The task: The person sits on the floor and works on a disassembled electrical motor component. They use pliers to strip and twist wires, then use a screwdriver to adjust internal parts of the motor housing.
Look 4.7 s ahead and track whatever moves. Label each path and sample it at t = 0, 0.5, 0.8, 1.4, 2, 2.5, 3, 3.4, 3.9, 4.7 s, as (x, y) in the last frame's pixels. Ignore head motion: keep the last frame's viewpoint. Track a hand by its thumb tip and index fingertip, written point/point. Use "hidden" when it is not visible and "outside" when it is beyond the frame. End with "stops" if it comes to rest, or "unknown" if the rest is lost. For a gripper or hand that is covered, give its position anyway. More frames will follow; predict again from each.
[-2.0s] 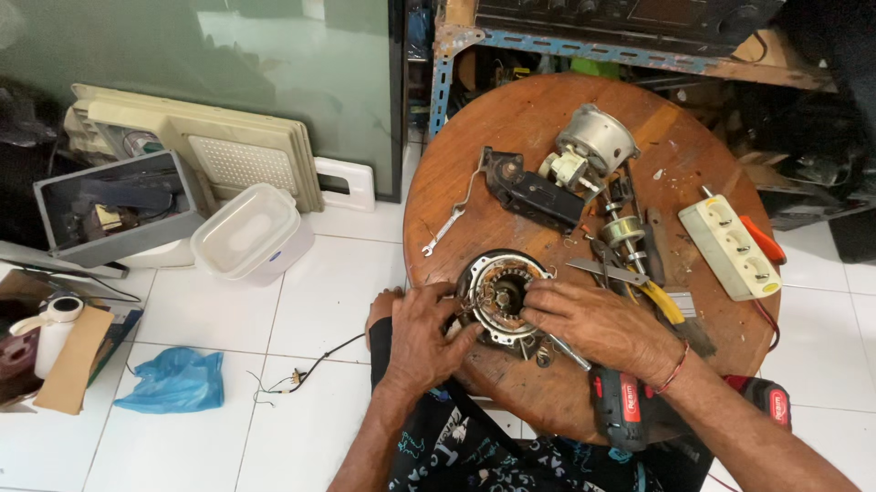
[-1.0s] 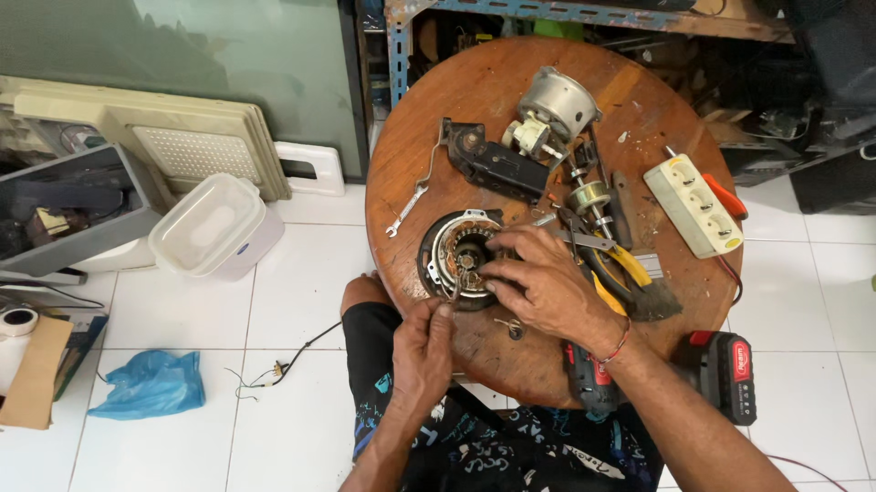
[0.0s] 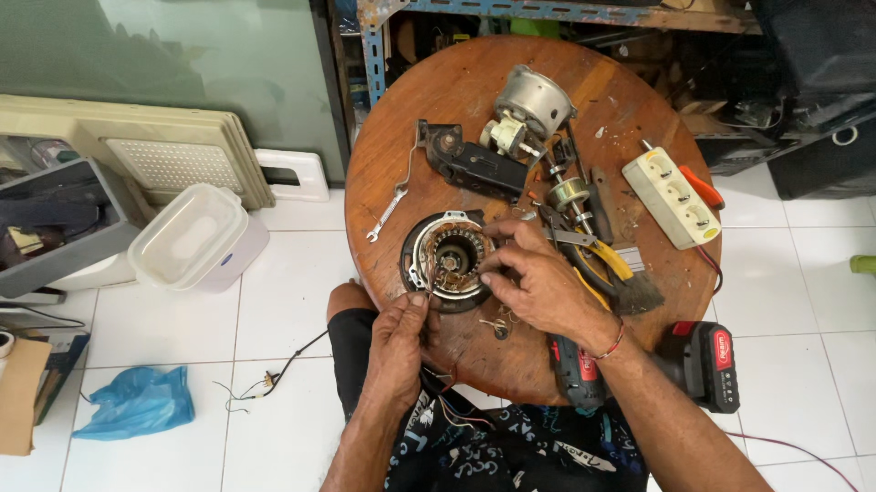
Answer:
left hand: (421, 295)/(439, 310) (424, 288)/(440, 295) (420, 283)/(435, 285) (416, 279)/(427, 278) (422, 283)/(428, 277) (422, 283)/(430, 280) (420, 285)/(426, 280) (452, 297)/(427, 280) (449, 290)/(429, 281) (431, 288)/(426, 280)
right hand: (487, 277)/(486, 277) (476, 288)/(473, 278) (476, 287)/(475, 279) (458, 293)/(463, 284) (496, 271)/(491, 268) (503, 276)/(499, 275) (507, 278)/(504, 276) (488, 287)/(487, 274) (474, 284)/(475, 275) (451, 294)/(445, 288)

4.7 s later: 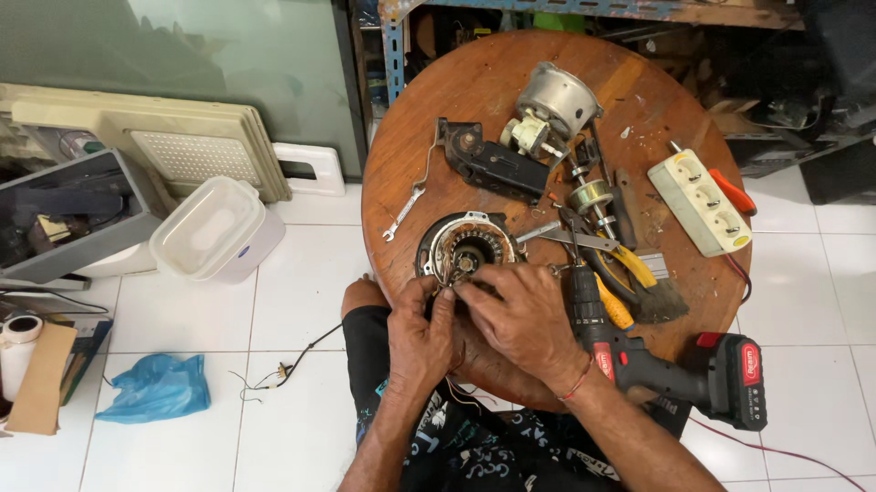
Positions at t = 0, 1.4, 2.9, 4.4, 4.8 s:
left hand: (446, 289)/(442, 281) (459, 294)/(452, 292) stops
right hand: (467, 296)/(461, 290) (478, 304)/(483, 305) (501, 334)/(505, 326) (482, 300)/(487, 299) (483, 301)/(484, 294)

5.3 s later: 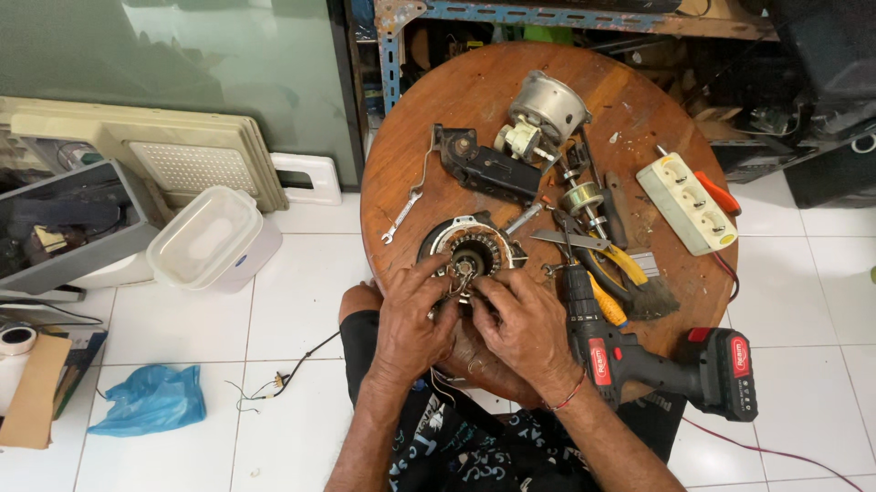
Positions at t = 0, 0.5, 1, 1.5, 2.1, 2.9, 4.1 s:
round motor stator with copper windings and wire leads: (469, 260) (471, 261) (477, 262) (483, 266) stops
left hand: (456, 295)/(459, 282) (459, 291)/(457, 275) (466, 293)/(466, 278) (472, 297)/(467, 286) (475, 298)/(471, 287) (486, 332)/(477, 295) (470, 300)/(465, 296)
right hand: (474, 296)/(474, 282) (479, 298)/(478, 296) (481, 303)/(485, 301) (501, 305)/(500, 305) (492, 306)/(499, 309) (510, 328)/(504, 311) (485, 308)/(490, 300)

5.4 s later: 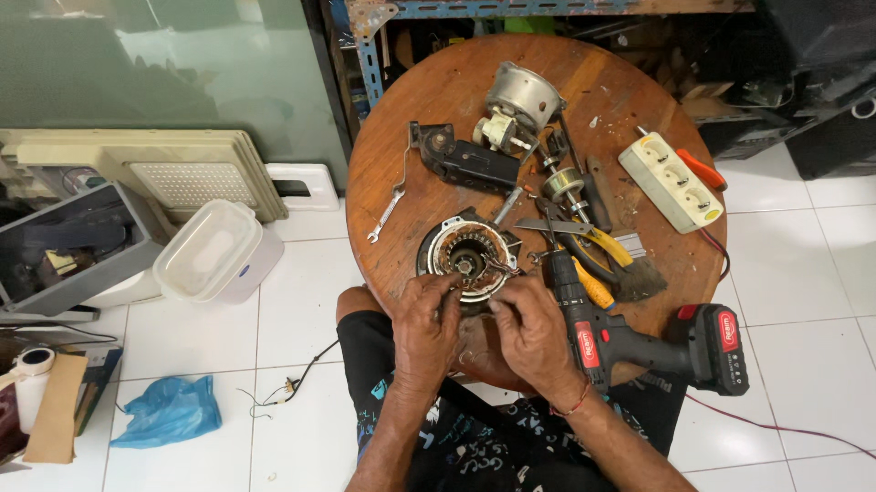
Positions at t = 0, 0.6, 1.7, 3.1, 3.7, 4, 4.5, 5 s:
flat steel cutter blade: (554, 225) (554, 225) (555, 226) hidden (487, 298) (492, 281) (469, 288) (464, 283)
right hand: (499, 299)/(493, 300) (513, 327)/(498, 308) (576, 235)/(575, 221) (604, 246)/(606, 244) (501, 316)/(502, 281) (511, 308)/(510, 287) (482, 307)/(472, 289) (489, 309)/(472, 289)

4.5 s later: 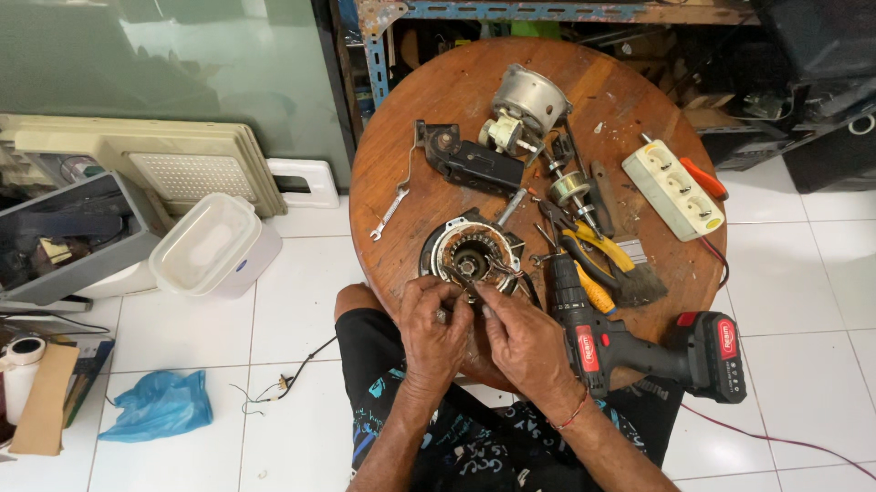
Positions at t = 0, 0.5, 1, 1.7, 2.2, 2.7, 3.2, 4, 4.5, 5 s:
flat steel cutter blade: (472, 288) (467, 283) (461, 286) (589, 240) (566, 261) (557, 279) (523, 294) (568, 268) (511, 280) (482, 280)
left hand: (460, 296)/(456, 294) (459, 296)/(458, 294) (457, 297)/(456, 297) (476, 299)/(471, 291) (462, 292)/(464, 287) (448, 289)/(457, 278) (452, 290)/(457, 288) (446, 291)/(439, 288) (441, 306)/(456, 310) (460, 301)/(451, 292)
right hand: (485, 308)/(475, 289) (491, 310)/(475, 290) (483, 305)/(464, 281) (598, 273)/(606, 242) (581, 292)/(580, 263) (570, 314)/(572, 284) (537, 333)/(535, 299) (579, 307)/(585, 271) (533, 307)/(526, 296) (516, 304)/(513, 298)

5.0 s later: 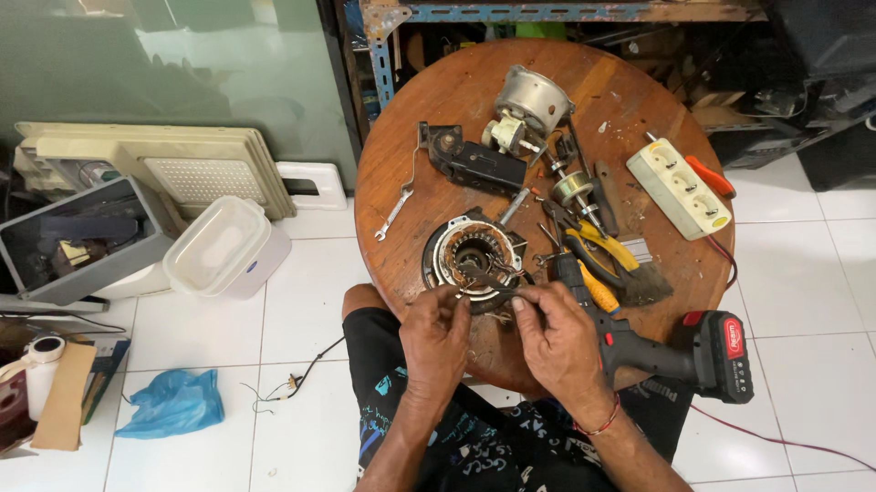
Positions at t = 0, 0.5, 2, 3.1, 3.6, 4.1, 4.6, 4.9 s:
flat steel cutter blade: (486, 279) (482, 285) (506, 269) (517, 296) hidden hidden hidden hidden
left hand: (465, 300)/(456, 291) (459, 313)/(462, 317) (450, 275)/(464, 266) (483, 311)/(483, 300) (487, 304)/(496, 308) (492, 314)/(498, 311) (485, 315)/(491, 316) (478, 313)/(492, 319)
right hand: (519, 302)/(517, 297) (509, 309)/(509, 297) (510, 285)/(509, 263) (524, 308)/(526, 292) (511, 330)/(508, 313) (515, 329)/(512, 331) (519, 325)/(518, 321) (522, 321)/(518, 320)

